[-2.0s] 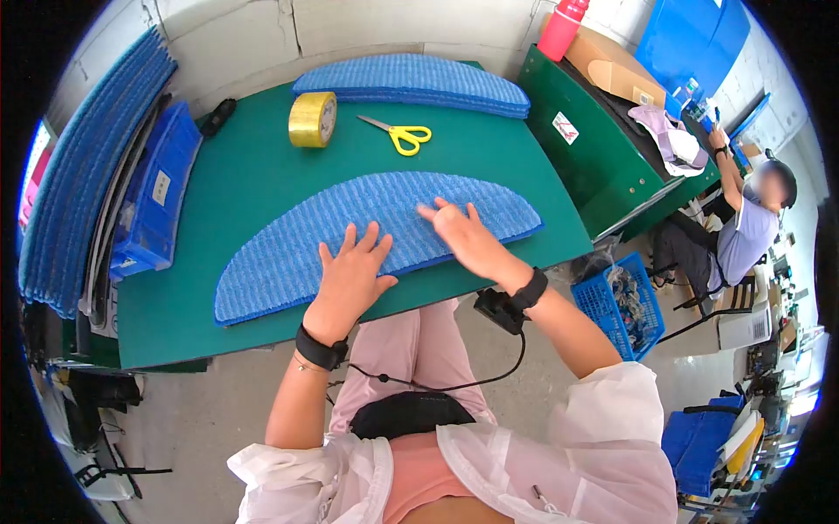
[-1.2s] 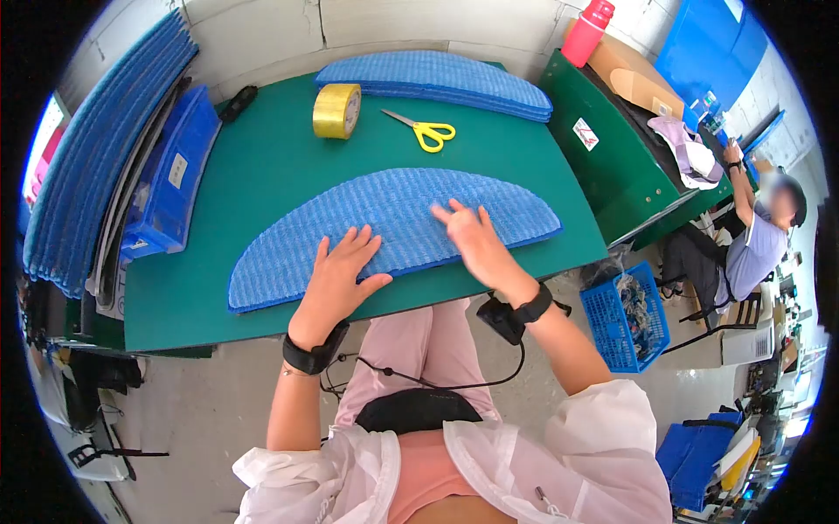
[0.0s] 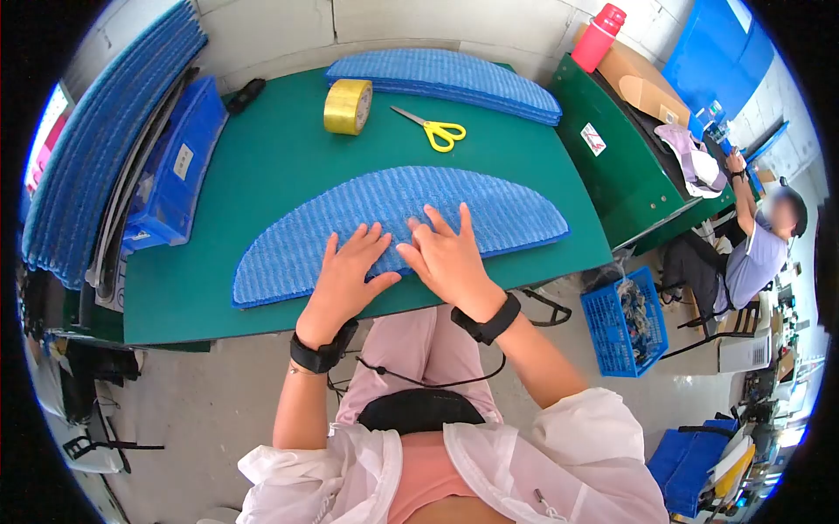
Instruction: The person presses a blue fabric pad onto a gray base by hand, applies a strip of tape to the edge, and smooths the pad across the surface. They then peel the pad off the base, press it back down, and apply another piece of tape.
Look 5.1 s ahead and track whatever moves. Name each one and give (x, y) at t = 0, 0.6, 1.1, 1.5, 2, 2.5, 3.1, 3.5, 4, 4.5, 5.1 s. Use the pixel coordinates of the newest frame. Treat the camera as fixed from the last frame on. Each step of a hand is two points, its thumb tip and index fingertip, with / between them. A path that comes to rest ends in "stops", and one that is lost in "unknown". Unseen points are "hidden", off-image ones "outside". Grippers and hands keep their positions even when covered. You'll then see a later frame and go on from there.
small piece of clear tape: (414, 224) (395, 228) (384, 219) (383, 218) (371, 229) (357, 233) (341, 237) (327, 236) (314, 244) (282, 248) (266, 253)
left hand: (392, 278)/(387, 237) (388, 278)/(382, 239) (363, 288)/(354, 249) (362, 287)/(354, 251) (316, 300)/(311, 262) (314, 300)/(311, 266) (291, 301)/(290, 273) (283, 298)/(281, 271) (268, 293)/(258, 267) (265, 293)/(258, 268) (250, 292)/(245, 270)
right hand: (403, 248)/(415, 226) (381, 258)/(394, 237) (387, 248)/(390, 235) (388, 240)/(379, 221) (364, 257)/(373, 235) (345, 261)/(359, 241) (338, 256)/(345, 246) (319, 265)/(329, 242) (296, 274)/(319, 255) (263, 289)/(282, 261) (241, 302)/(265, 276)

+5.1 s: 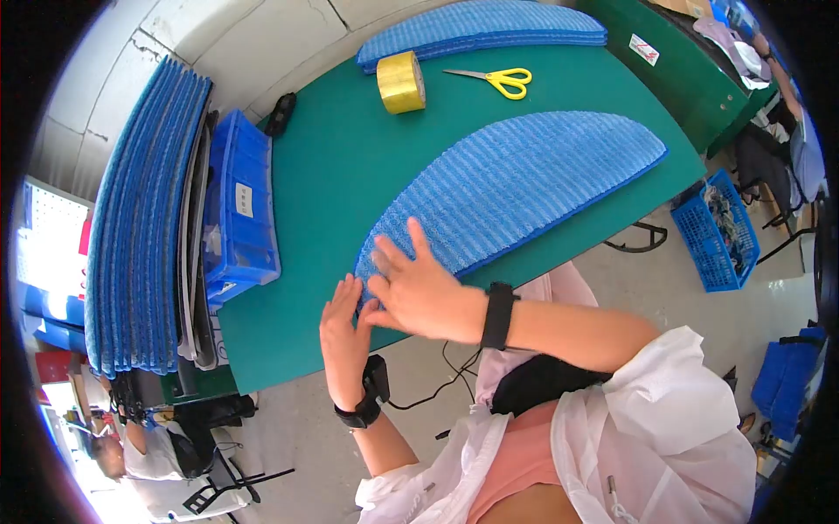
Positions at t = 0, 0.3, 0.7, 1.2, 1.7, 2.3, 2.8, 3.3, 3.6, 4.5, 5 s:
small piece of clear tape: (379, 258) (369, 251) (360, 266) (354, 279) (361, 265) (374, 237) (400, 216) (425, 196) (442, 197) (463, 189) (466, 186)
left hand: (371, 304)/(358, 283) (369, 303)/(354, 280) (368, 303)/(333, 274) stops
right hand: (368, 319)/(384, 283) (364, 319)/(376, 278) (351, 331)/(366, 283) (357, 340)/(366, 292) (361, 327)/(369, 283) (368, 298)/(383, 254) (387, 279)/(404, 238) (411, 262)/(427, 224) (427, 259)/(446, 217) (454, 248)/(466, 208) (466, 245)/(468, 201)

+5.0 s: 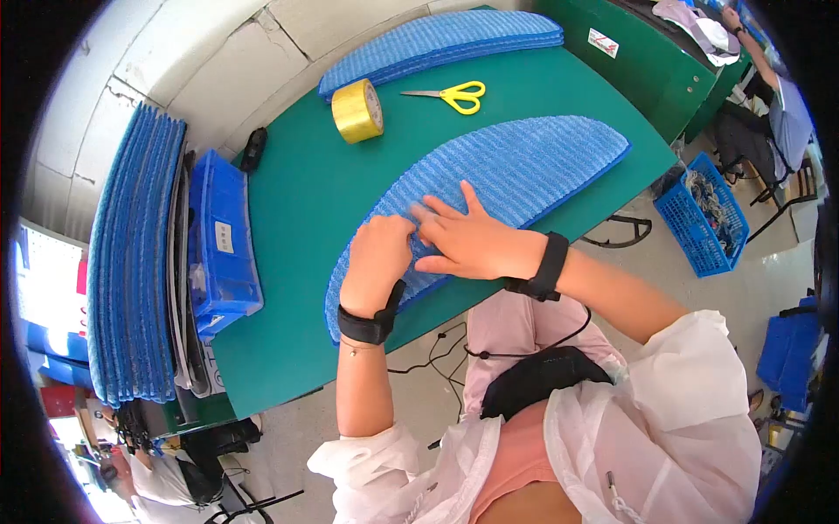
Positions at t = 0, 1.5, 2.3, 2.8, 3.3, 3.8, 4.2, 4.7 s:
small piece of clear tape: (418, 210) (456, 184) (486, 164) (497, 154) (507, 155) (533, 141) (554, 125) (567, 119)
left hand: (404, 235)/(409, 233) (427, 226)/(434, 205) (467, 212)/(466, 214) (470, 207)/(468, 203) (477, 208)/(471, 185) stops
right hand: (422, 267)/(423, 223) (459, 235)/(463, 195) (492, 209)/(488, 175) (512, 190)/(499, 165) (526, 175)/(512, 161) (548, 161)/(535, 144) (567, 143)/(567, 142) (577, 136)/(573, 130)

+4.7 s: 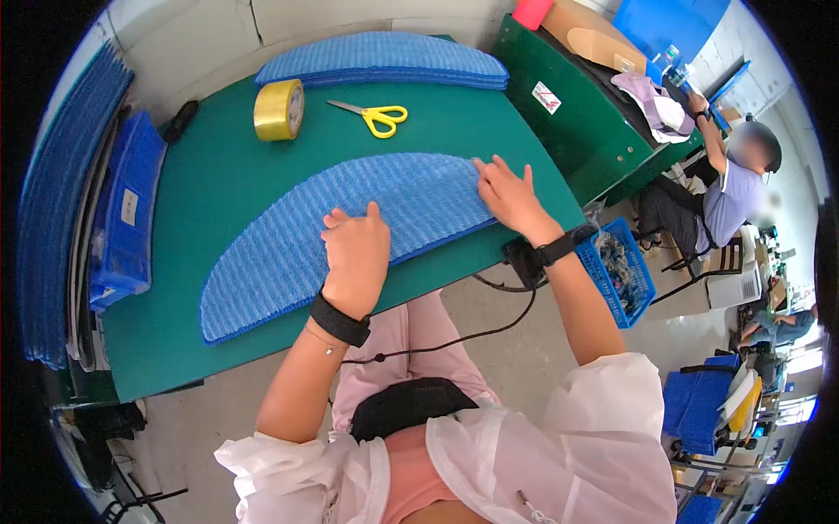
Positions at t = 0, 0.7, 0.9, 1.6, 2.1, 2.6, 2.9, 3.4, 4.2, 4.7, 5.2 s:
blue half-oval fabric pad: (367, 220) (367, 220) (367, 220) (367, 220) (367, 220) (361, 228) (350, 233) stops
small piece of clear tape: (477, 162) (476, 175) (474, 175) (435, 158) (405, 166) (392, 167) (337, 149) (322, 153) (314, 147) (307, 150) (307, 148)
left hand: (357, 227)/(360, 205) (346, 249)/(360, 221) (403, 228)/(418, 208) (419, 231)/(423, 217) (413, 234)/(427, 212) (380, 222)/(386, 207) (321, 151)/(322, 142) (313, 152)/(315, 147) (301, 146)/(310, 141) stops
right hand: (482, 181)/(480, 175) (481, 194)/(476, 180) (475, 196)/(473, 177) (441, 174)/(432, 164) (414, 177)/(407, 175) (397, 170)/(398, 172) (352, 130)/(345, 125) (349, 141)/(341, 132) (388, 104)/(336, 117) (350, 134)/(317, 163) (362, 125)/(317, 148)

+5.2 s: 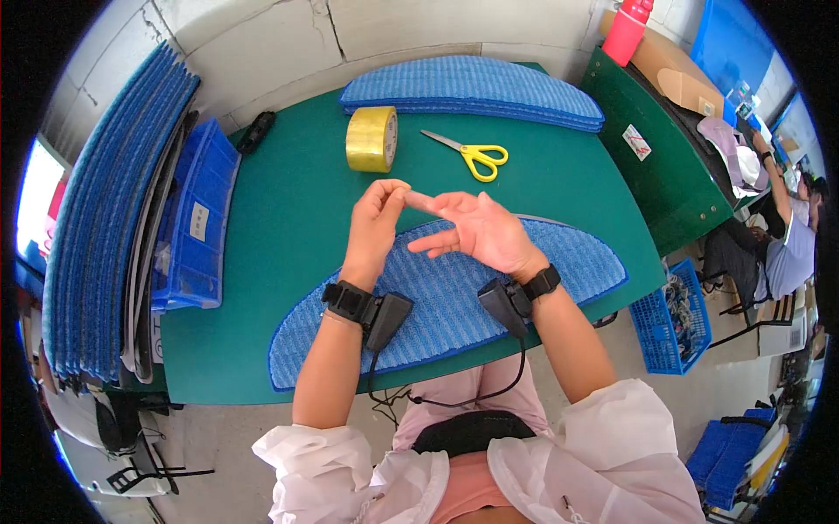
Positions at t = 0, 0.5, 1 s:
right hand: (481, 187)/(429, 204) (497, 173)/(436, 185) (490, 180)/(431, 191)

